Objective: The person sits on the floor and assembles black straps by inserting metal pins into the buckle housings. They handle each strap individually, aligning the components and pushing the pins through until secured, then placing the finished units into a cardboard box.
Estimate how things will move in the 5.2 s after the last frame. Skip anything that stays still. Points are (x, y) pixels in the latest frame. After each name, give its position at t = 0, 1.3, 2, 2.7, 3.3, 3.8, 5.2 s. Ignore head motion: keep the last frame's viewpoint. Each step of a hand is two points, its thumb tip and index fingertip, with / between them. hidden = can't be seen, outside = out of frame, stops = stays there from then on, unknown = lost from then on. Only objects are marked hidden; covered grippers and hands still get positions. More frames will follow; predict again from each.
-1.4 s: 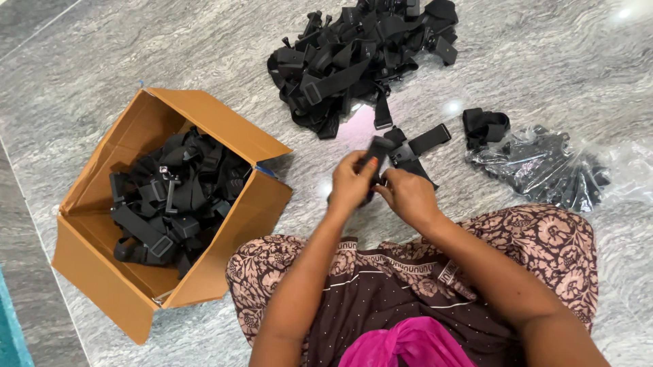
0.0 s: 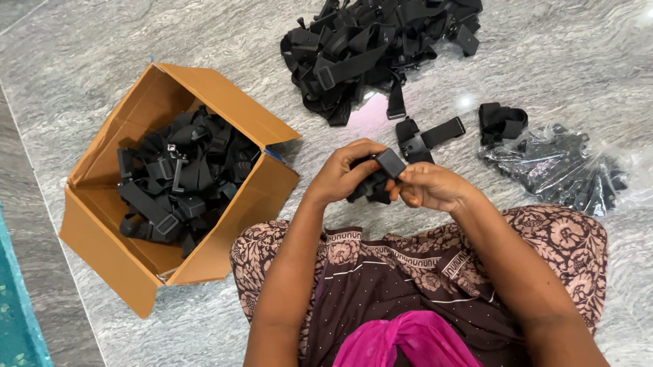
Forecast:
black head strap with phone clamp: (377, 177) (374, 173) (378, 172) (377, 162) (370, 170) (395, 184) (382, 171)
black thumb screw pin: hidden hidden hidden (392, 150) (390, 161) hidden (406, 150)
left hand: (377, 165)/(387, 154) (378, 146)/(375, 138) (387, 169)/(385, 139) (382, 154)/(377, 135) (378, 166)/(382, 145) (396, 174)/(402, 157) (390, 170)/(392, 156)
right hand: (400, 172)/(392, 185) (390, 161)/(392, 164) (395, 155)/(399, 153) (398, 153)/(403, 142) (400, 164)/(405, 166) (416, 140)/(409, 158) (422, 130)/(403, 153)

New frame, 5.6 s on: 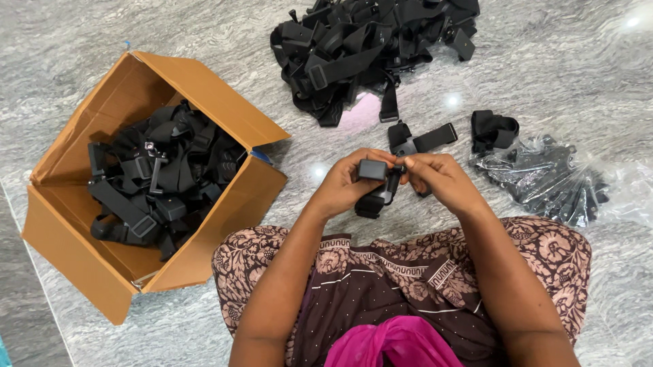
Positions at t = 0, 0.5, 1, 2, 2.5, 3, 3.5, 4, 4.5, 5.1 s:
black head strap with phone clamp: (375, 186) (372, 179) (377, 177) (365, 176) (357, 176) (355, 177) (351, 174) (363, 172) (374, 175) (387, 186)
left hand: (384, 182)/(389, 167) (377, 163)/(382, 157) (380, 164)/(379, 156) (369, 157)/(365, 153) (359, 155)/(359, 153) (347, 151)/(352, 153) (343, 148)/(349, 152) (361, 149)/(366, 150) (374, 148)/(381, 150) (384, 181)/(391, 163)
right hand: (410, 159)/(396, 163) (402, 168)/(390, 161) (396, 171)/(392, 162) (398, 178)/(397, 177) (477, 165)/(480, 156) outside outside outside (439, 167)/(435, 150) (411, 184)/(407, 194)

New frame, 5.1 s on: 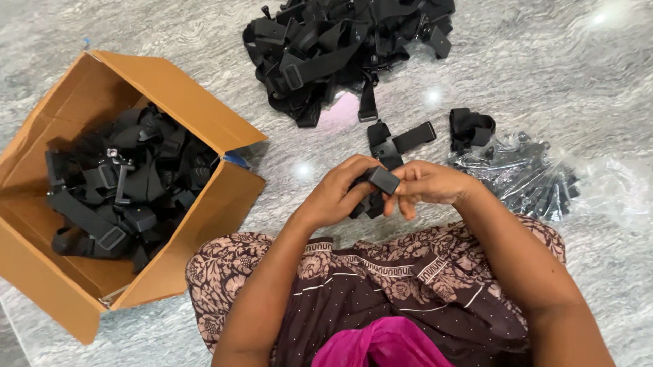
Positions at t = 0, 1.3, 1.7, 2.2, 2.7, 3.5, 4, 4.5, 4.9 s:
black head strap with phone clamp: (373, 191) (396, 191) (388, 194) (393, 190) (399, 194) (366, 179) (366, 188) stops
left hand: (371, 187)/(378, 169) (390, 196)/(392, 180) (396, 205)/(409, 202) (395, 199)/(400, 183) (394, 201)/(400, 186) (364, 160)/(366, 168) (362, 156)/(361, 175) stops
right hand: (397, 187)/(392, 198) (394, 178)/(394, 185) (395, 159)/(405, 186) (400, 159)/(395, 172) (403, 156)/(397, 169) (384, 186)/(387, 174) (383, 192)/(387, 182) (388, 187)/(393, 179) (386, 193)/(388, 174)

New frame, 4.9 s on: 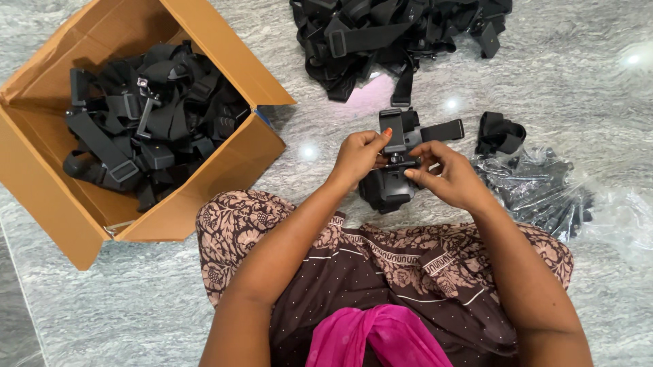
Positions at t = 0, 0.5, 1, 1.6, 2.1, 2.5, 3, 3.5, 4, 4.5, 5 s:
black head strap with phone clamp: (391, 166) (392, 169) (394, 166) (391, 168) (393, 167) (389, 165) (394, 166) (401, 162) (400, 157) (399, 160) (398, 182)
black thumb screw pin: (402, 164) (403, 164) (405, 164) (404, 166) (406, 168) (403, 166) (407, 157) (424, 155) (419, 153) (419, 150) (418, 170)
left hand: (388, 131)/(385, 153) (389, 130)/(383, 153) (398, 138)/(390, 154) (389, 129)/(389, 150) (397, 134)/(397, 152) (390, 127)/(385, 149) (398, 130)/(402, 149) (412, 156)/(411, 140) (410, 155)/(404, 137) (409, 154)/(401, 136) (412, 161)/(402, 151)
right hand: (409, 176)/(414, 158) (414, 162)/(419, 160) (414, 161)/(415, 163) (411, 172)/(417, 162) (413, 163)/(418, 159) (407, 178)/(408, 160) (410, 162)/(417, 150) (425, 156)/(433, 160) (423, 159)/(427, 146) (423, 157)/(424, 145) (424, 177)/(425, 164)

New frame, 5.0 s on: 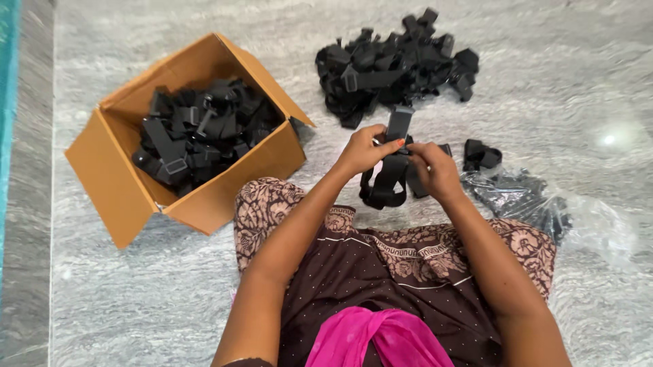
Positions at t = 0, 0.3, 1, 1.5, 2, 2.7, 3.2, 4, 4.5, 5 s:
black head strap with phone clamp: (391, 163) (384, 180) (398, 164) (405, 155) (408, 148) (411, 158) (411, 169) (359, 110) (211, 65) hidden
black thumb screw pin: (406, 152) (402, 174) (417, 158) (421, 156) hidden hidden hidden hidden hidden hidden
left hand: (401, 144)/(395, 142) (395, 159)/(390, 157) (410, 152)/(411, 141) (411, 150)/(411, 140) (413, 148)/(408, 141) (416, 151)/(411, 142) (414, 161)/(415, 141) (362, 114)/(353, 91) (185, 83)/(177, 74) (370, 129)/(378, 117)
right hand: (411, 158)/(411, 146) (407, 183)/(409, 170) (421, 164)/(424, 153) (424, 162)/(424, 161) (417, 162)/(420, 151) (419, 171)/(412, 168) (425, 182)/(418, 191) (411, 179)/(421, 180) (403, 191)/(411, 186) (409, 201)/(415, 195)

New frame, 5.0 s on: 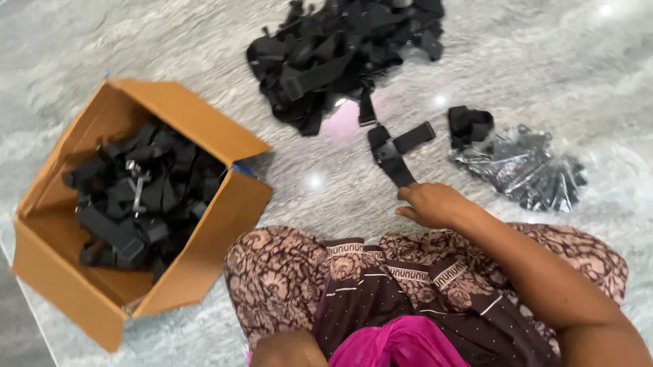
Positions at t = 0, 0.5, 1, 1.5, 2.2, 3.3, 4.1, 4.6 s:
black head strap with mount plate: (391, 152) (391, 152) (395, 162) (373, 177) (377, 185) (369, 184) (376, 224) (429, 160)
left hand: (308, 260)/(314, 235) (362, 305)/(372, 273) (361, 301)/(371, 267) (334, 153)/(356, 152) (364, 161)/(364, 155) (348, 155)/(377, 153) (387, 188)/(393, 227) (384, 181)/(377, 168)
right hand: (399, 213)/(404, 200) (403, 213)/(411, 205) (394, 202)/(398, 187) (385, 194)/(391, 172) (391, 191)/(396, 188) (411, 236)/(400, 225) (405, 212)/(390, 191) (439, 155)/(446, 155)

